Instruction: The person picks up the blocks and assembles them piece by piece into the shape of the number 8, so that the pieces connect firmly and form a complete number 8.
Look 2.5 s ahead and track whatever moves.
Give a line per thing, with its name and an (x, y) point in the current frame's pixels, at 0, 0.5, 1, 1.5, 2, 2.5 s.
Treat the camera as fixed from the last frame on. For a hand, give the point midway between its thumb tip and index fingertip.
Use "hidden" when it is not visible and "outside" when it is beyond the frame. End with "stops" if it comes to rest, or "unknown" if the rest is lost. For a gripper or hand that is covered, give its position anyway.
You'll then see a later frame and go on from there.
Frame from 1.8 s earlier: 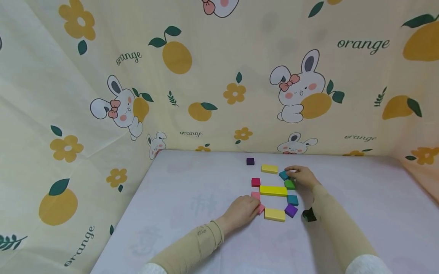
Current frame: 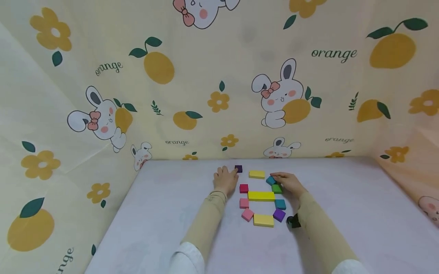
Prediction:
dark purple square block: (238, 168) (242, 176) (245, 179) stops
left hand: (242, 172) (244, 178) (247, 181) stops
right hand: (277, 176) (276, 176) (277, 177) (277, 176) (277, 174) (265, 172)

